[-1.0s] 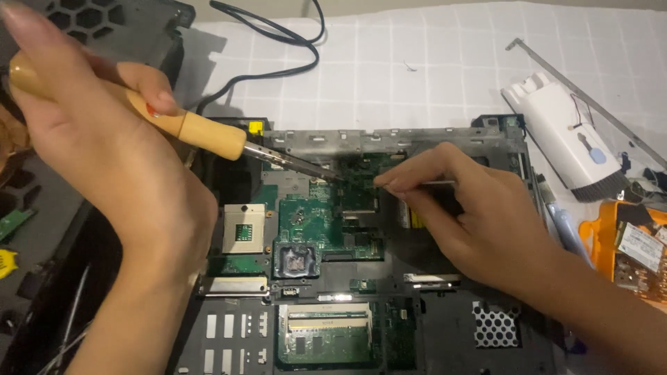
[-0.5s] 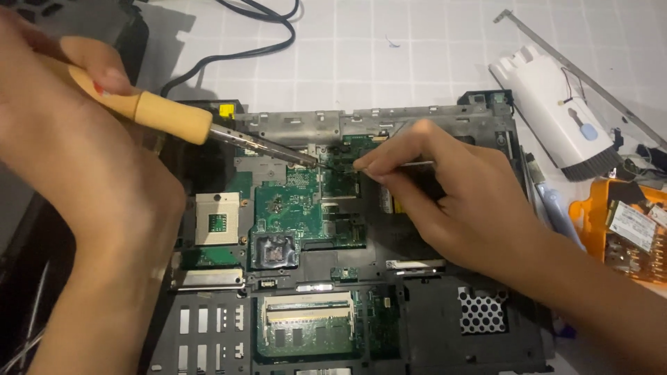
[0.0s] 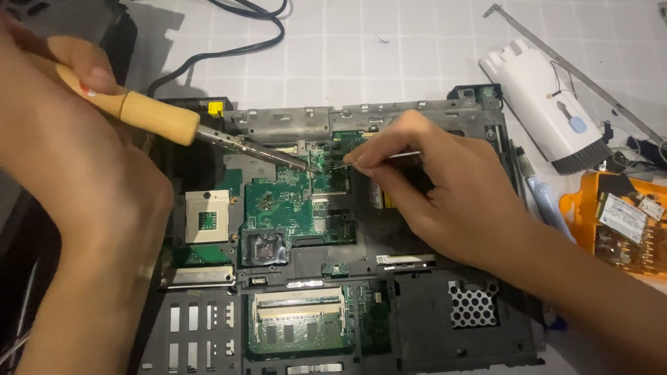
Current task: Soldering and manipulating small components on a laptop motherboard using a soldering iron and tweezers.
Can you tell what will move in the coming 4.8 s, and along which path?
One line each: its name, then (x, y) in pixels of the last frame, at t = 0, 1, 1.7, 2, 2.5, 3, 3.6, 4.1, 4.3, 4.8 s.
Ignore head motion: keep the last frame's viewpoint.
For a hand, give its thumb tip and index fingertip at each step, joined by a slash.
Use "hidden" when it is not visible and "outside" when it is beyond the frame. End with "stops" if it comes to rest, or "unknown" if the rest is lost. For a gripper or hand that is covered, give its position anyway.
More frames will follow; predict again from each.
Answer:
soldering iron with wooden handle: (158, 118) (153, 116) (158, 116) (155, 115) (159, 116) (170, 120) (177, 134) (183, 153) (187, 156) (159, 138)
left hand: (18, 48)/(54, 79) (21, 56)/(58, 76) (18, 56)/(45, 67) (16, 58)/(66, 93) (18, 52)/(48, 67) (16, 44)/(49, 64) (85, 49)/(137, 101) (217, 122)/(240, 144) (214, 134)/(253, 116) (68, 93)/(105, 91)

